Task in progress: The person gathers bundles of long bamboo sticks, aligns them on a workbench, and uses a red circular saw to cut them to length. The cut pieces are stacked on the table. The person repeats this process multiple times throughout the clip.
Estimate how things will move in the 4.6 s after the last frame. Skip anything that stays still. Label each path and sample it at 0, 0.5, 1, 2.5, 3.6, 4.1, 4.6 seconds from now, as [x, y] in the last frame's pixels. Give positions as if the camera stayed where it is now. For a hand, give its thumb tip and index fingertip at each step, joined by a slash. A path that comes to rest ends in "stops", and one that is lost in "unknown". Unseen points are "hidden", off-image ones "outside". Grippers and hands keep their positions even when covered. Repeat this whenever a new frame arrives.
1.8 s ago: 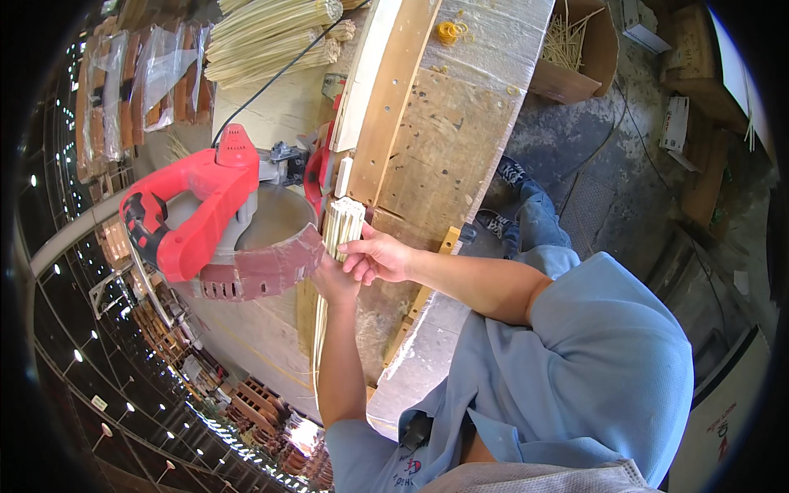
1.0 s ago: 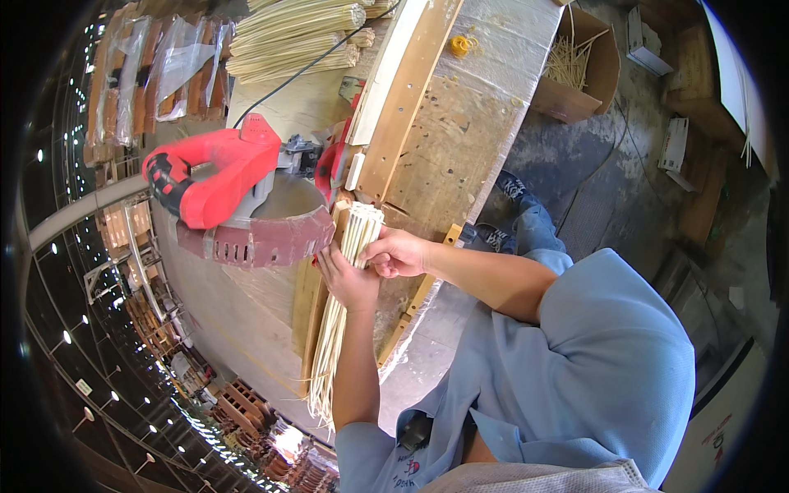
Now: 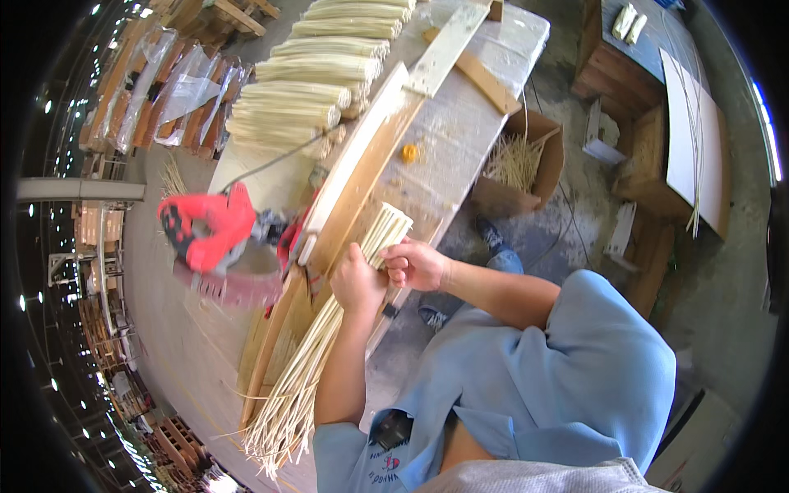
bundle of long bamboo sticks: [325, 325] [355, 256] [360, 240] [364, 239] [347, 156] [348, 285] [336, 310]
left hand: [383, 259]/[359, 254] [409, 209]/[387, 202] [414, 203]/[397, 194] [418, 207]/[398, 186] [414, 198]/[396, 180] [425, 198]/[411, 182] [426, 188]/[413, 172]
right hand: [381, 254]/[384, 248] [409, 188]/[407, 186] [422, 173]/[405, 164] [406, 178]/[391, 172] [370, 125]/[370, 126] [431, 149]/[430, 149] [466, 164]/[459, 170]

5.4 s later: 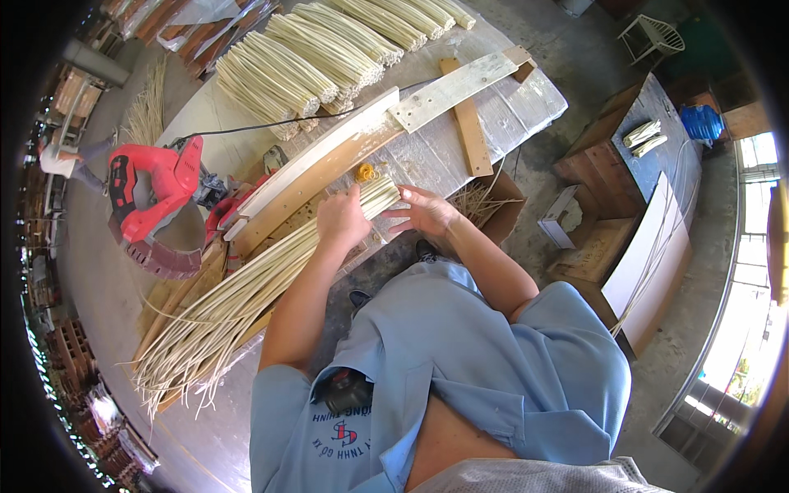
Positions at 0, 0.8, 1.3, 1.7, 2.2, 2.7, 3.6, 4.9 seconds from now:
bundle of long bamboo sticks: [271, 269] [274, 270] [272, 254] [273, 257] [260, 256] [268, 254] [273, 261] [273, 261]
thin yellow rubber band: [381, 230] hidden hidden [379, 214] hidden hidden hidden hidden
right hand: [402, 190]/[386, 187] [357, 177]/[365, 185] [374, 178]/[365, 184] [402, 201]/[391, 197] [395, 220]/[408, 199] [393, 184]/[383, 172] [374, 174]/[372, 181] [391, 216]/[396, 219]

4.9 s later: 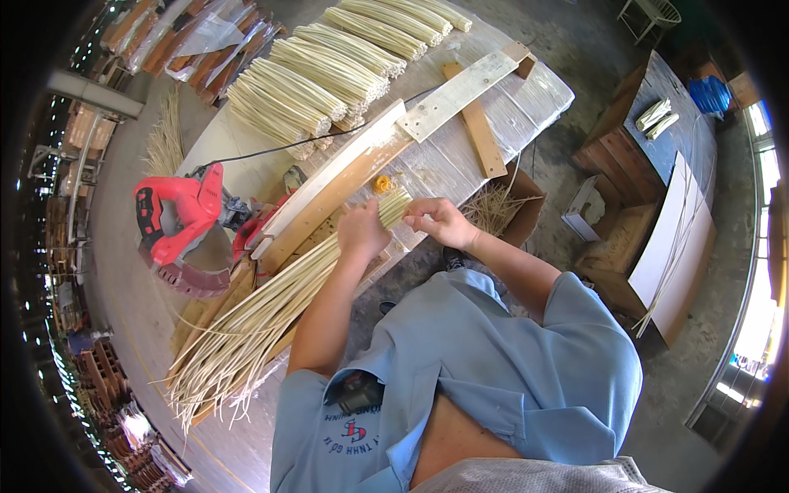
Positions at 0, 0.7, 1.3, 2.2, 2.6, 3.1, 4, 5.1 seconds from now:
bundle of long bamboo sticks: [298, 279] [305, 278] [304, 274] [310, 260] [299, 274] [304, 270] [300, 283] [294, 268]
thin yellow rubber band: hidden hidden [385, 187] [412, 242] [407, 231] [401, 216] hidden [395, 208]
right hand: [407, 227]/[412, 230] [409, 204]/[405, 207] [391, 190]/[390, 186] [413, 234]/[410, 225] [416, 203]/[397, 204] [393, 194]/[390, 190] [388, 209]/[377, 214] [406, 228]/[390, 218]

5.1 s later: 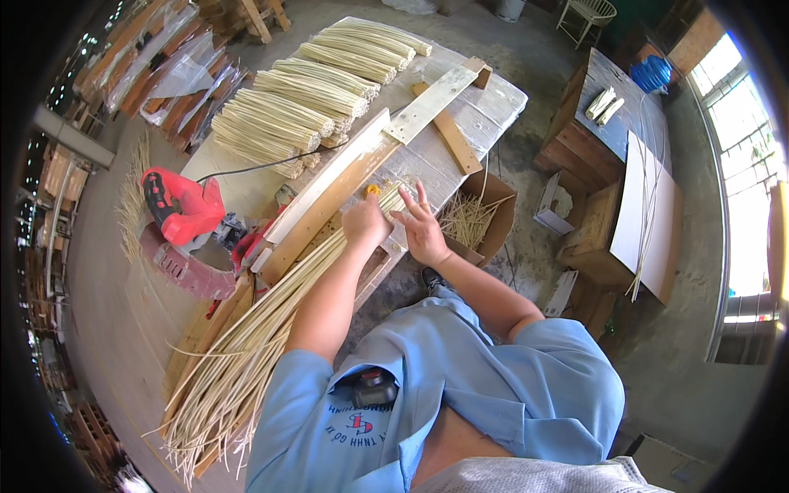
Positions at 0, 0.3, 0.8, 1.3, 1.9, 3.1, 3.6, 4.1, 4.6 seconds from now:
bundle of long bamboo sticks: [296, 279] [296, 288] [303, 283] [302, 286] [307, 287] [286, 330] [280, 332] [308, 292] [308, 282]
left hand: [382, 222]/[370, 205] [384, 222]/[374, 207] [386, 224]/[375, 207] [385, 222]/[375, 208] [392, 220]/[380, 206] [344, 322]/[302, 274] [324, 312]/[289, 284] [319, 315]/[288, 293] [313, 319]/[283, 298]
right hand: [405, 222]/[389, 213] [395, 194]/[391, 184] [384, 190]/[382, 198] [384, 192]/[380, 203] [398, 182]/[382, 193] [440, 184]/[415, 177] [414, 174]/[392, 165] [389, 188]/[362, 181] [385, 200]/[361, 190]

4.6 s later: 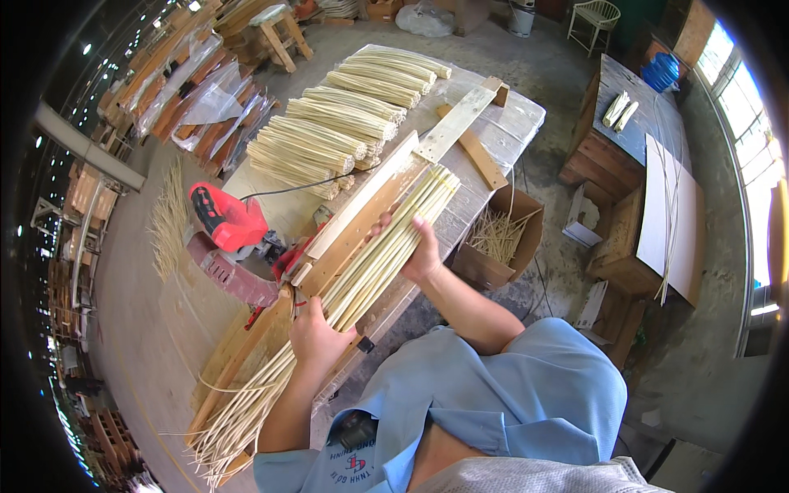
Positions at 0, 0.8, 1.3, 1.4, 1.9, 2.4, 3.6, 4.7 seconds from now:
bundle of long bamboo sticks: [348, 291] [338, 292] [325, 298] [327, 294] [325, 284] [305, 300] [265, 354] [265, 355]
left hand: [351, 328]/[323, 308] [346, 323]/[316, 305] [340, 323]/[307, 303] [340, 320]/[306, 296] [337, 315]/[301, 292] [326, 315]/[285, 283] [297, 352]/[283, 352] [285, 377]/[251, 373]
right hand: [417, 212]/[395, 205] [424, 200]/[393, 183] [381, 224]/[356, 207] [361, 260]/[337, 235] [346, 273]/[323, 243] [318, 287]/[300, 268] [318, 256]/[304, 243] [321, 251]/[305, 247]

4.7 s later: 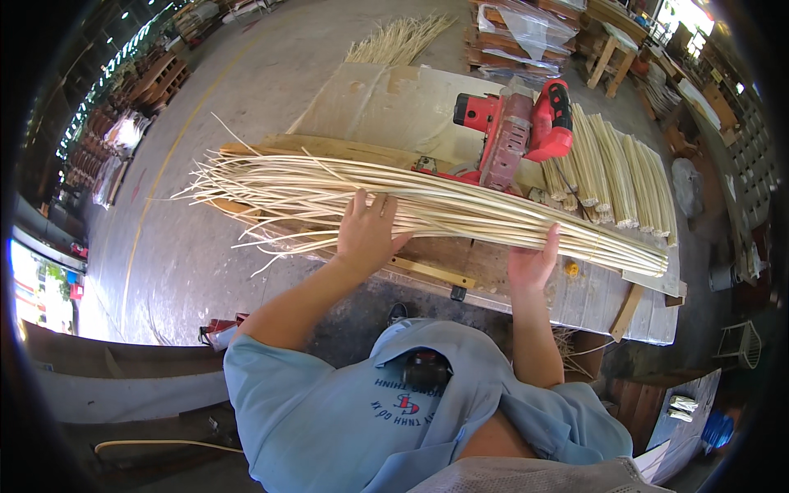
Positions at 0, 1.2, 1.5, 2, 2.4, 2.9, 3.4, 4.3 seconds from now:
bundle of long bamboo sticks: [425, 206] [383, 201] [375, 202] [417, 216] [468, 225] [475, 238] [489, 242] [493, 257]
thin yellow rubber band: hidden hidden hidden hidden hidden hidden [578, 267] [591, 286]
left hand: [406, 234]/[393, 197] [344, 205]/[331, 189] [326, 209]/[318, 191] [301, 227]/[289, 199] [383, 246]/[397, 173] [434, 252]/[443, 215] [460, 251]/[462, 225] [468, 275]/[484, 260]
right hand: [560, 228]/[545, 207] [570, 231]/[553, 209] [571, 234]/[558, 214] [562, 239]/[552, 219] [556, 247]/[544, 224] [564, 262]/[553, 237] [543, 256]/[537, 238] [526, 259]/[521, 247]

